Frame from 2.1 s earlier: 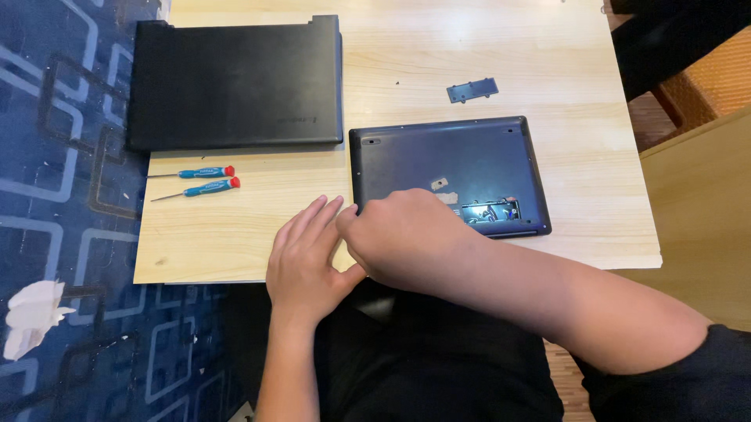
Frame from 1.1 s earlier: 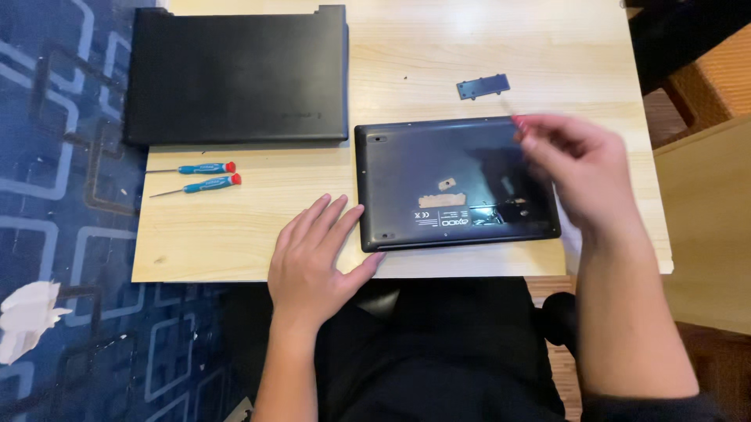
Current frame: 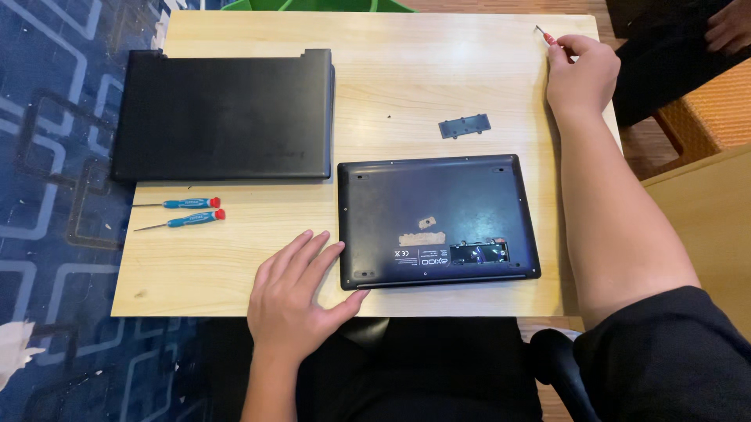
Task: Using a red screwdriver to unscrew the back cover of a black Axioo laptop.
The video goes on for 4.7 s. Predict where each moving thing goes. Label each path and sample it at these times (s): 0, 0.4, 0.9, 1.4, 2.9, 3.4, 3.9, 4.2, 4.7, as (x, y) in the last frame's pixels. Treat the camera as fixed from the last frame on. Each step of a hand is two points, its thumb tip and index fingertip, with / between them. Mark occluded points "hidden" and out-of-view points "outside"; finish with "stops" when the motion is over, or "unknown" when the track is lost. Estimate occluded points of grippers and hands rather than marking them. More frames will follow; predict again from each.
red precision screwdriver: (549, 39) (552, 36) (438, 263) (428, 283) (568, 267) (559, 281) stops
left hand: (363, 288)/(341, 247) (364, 293)/(341, 248) (377, 280)/(387, 259) (404, 279)/(404, 268) (366, 271)/(360, 252) (374, 261)/(363, 236) (376, 261)/(364, 237) (375, 261)/(364, 236) (386, 270)/(374, 254)
right hand: (554, 46)/(551, 48) (558, 48)/(553, 46) (447, 268)/(448, 259) (436, 289)/(433, 283) (577, 277)/(580, 271) (576, 288)/(572, 282) (573, 288)/(570, 282) (580, 285)/(576, 284) (577, 292)/(572, 285)

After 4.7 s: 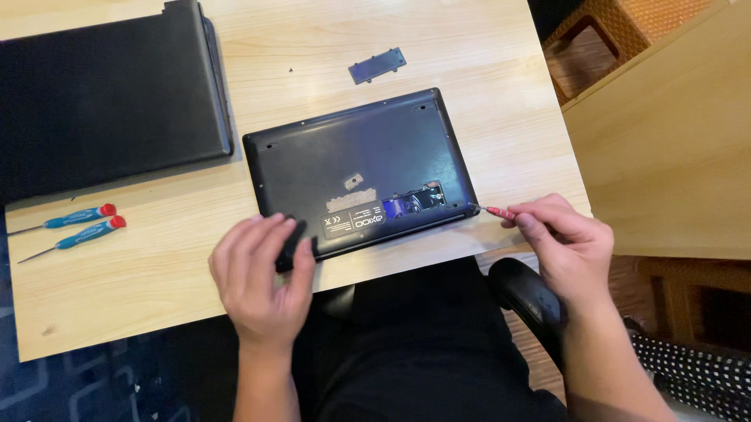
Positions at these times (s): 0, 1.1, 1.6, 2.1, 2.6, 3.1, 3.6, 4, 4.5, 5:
red precision screwdriver: (500, 212) (396, 266) (417, 232) (492, 138) (491, 130) (383, 255) (376, 241) (375, 237) (374, 239) (387, 239)
left hand: (312, 240)/(294, 226) (371, 279)/(370, 273) (353, 247)/(350, 243) (258, 78)/(260, 82) (230, 122)/(215, 105) (346, 273)/(337, 253) (317, 267)/(271, 224) (290, 234)/(267, 213) (291, 235)/(271, 214) (225, 253)/(241, 224)
right hand: (516, 218)/(510, 213) (396, 276)/(386, 258) (428, 230)/(429, 229) (492, 138)/(493, 135) (491, 137)/(489, 123) (384, 261)/(378, 249) (380, 246)/(371, 242) (383, 239)/(378, 237) (383, 241)/(378, 238) (384, 241)/(383, 234)

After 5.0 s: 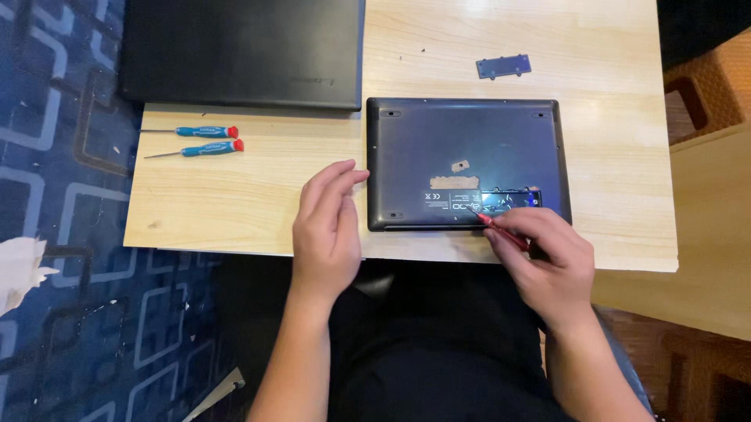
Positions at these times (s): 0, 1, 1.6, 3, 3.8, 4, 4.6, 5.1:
red precision screwdriver: (493, 225) (406, 222) (415, 222) (636, 141) (388, 151) (395, 144) (493, 220) (488, 223)
left hand: (344, 197)/(366, 174) (328, 194)/(339, 171) (386, 217)/(385, 214) (360, 105)/(367, 91) (347, 173)/(338, 155) (348, 175)/(339, 156) (351, 181)/(346, 160) (351, 181)/(347, 161)
right hand: (487, 227)/(491, 219) (413, 229)/(410, 222) (422, 224)/(420, 219) (641, 149)/(641, 137) (401, 157)/(392, 149) (402, 151)/(396, 145) (498, 217)/(498, 221) (483, 225)/(504, 234)

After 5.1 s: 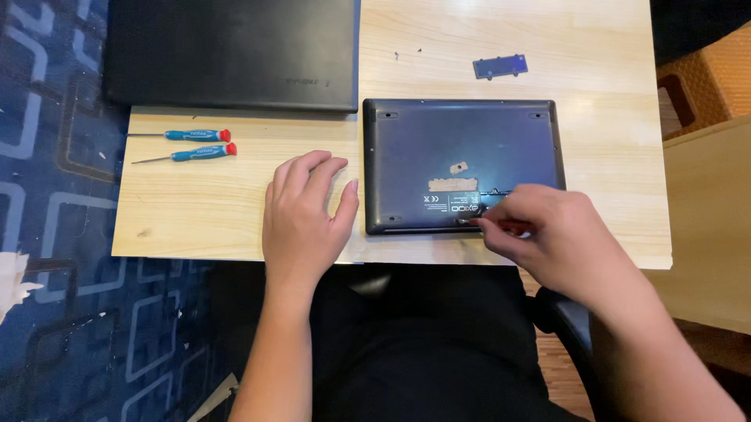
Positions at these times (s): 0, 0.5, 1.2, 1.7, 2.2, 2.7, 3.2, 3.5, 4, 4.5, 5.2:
red precision screwdriver: (488, 223) hidden hidden hidden hidden hidden hidden hidden (587, 173) (547, 204) (628, 161)
left hand: (349, 183)/(344, 163) (350, 181)/(340, 162) (348, 182)/(341, 162) (349, 183)/(342, 163) (354, 182)/(341, 160) (350, 183)/(341, 161) (355, 182)/(339, 159) (356, 184)/(342, 161) (391, 209)/(363, 160) (417, 236)/(382, 159) (412, 241)/(379, 155)
right hand: (484, 225)/(505, 234) (494, 213)/(503, 232) (491, 208)/(502, 232) (535, 219)/(532, 231) (485, 213)/(514, 235) (492, 216)/(516, 225) (495, 219)/(508, 243) (493, 229)/(520, 241) (610, 188)/(602, 183) (540, 211)/(550, 190) (633, 169)/(621, 164)

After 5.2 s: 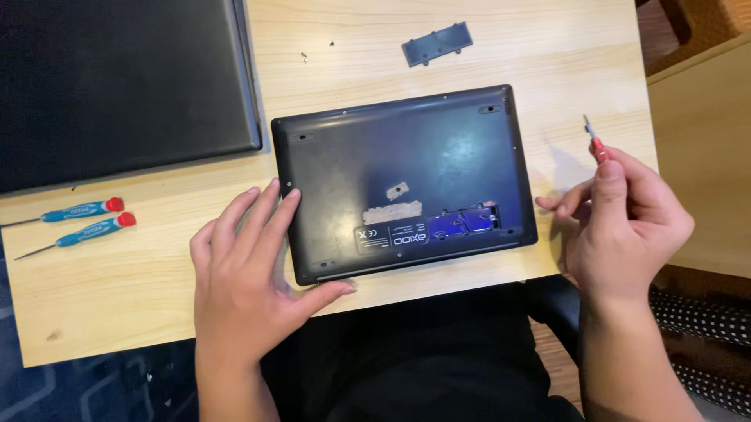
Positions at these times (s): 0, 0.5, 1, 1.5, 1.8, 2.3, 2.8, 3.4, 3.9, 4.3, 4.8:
red precision screwdriver: (600, 150) (570, 61) (551, 141) (564, 177) (564, 177) (561, 177) (556, 174) (575, 212) (530, 248) (521, 253) hidden
black Axioo laptop: (402, 184) (402, 184) (437, 215) (429, 201) (437, 201) (426, 202) (425, 204) (465, 154) (457, 146) (449, 147) (449, 147)
small black cover plate: (437, 45) (437, 45) (437, 45) (437, 45) (448, 4) outside (113, 28) stops
left hand: (355, 287)/(296, 196) (345, 292)/(297, 201) (341, 282)/(327, 196) (483, 91)/(435, 25) (409, 29)/(427, 35) outside (377, 232)/(295, 189) (482, 290)/(449, 166) (429, 273)/(438, 222) stops
right hand: (605, 162)/(592, 154) (582, 72)/(564, 90) (559, 155)/(556, 147) (567, 194)/(570, 167) (568, 195)/(570, 169) (566, 194)/(566, 169) (561, 191)/(559, 166) (575, 231)/(582, 206) (545, 260)/(534, 241) (525, 264)/(547, 270) (539, 237)/(566, 272)

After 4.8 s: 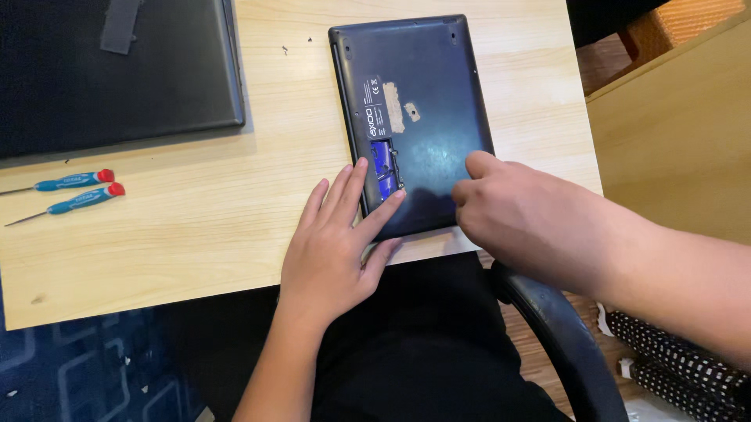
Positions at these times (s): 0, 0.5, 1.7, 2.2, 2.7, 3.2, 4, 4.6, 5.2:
red precision screwdriver: hidden hidden hidden hidden (462, 211) (467, 217) (452, 235) (457, 224) (531, 210)
tiny screw: hidden hidden hidden hidden hidden (433, 200) (418, 222) (358, 127) (312, 52)
left hand: (399, 239)/(405, 192) (397, 237)/(402, 192) (395, 234)/(389, 193) (385, 229)/(382, 186) (388, 229)/(381, 186) (388, 228)/(382, 186) (428, 235)/(423, 225) (357, 156)/(358, 156) (419, 139)/(399, 87)
right hand: (493, 205)/(517, 235) (528, 211)/(496, 221) (494, 224)/(482, 208) (492, 208)/(463, 218) (472, 214)/(477, 209) (473, 229)/(473, 224) (452, 245)/(460, 235) (462, 235)/(464, 220) (534, 221)/(531, 210)

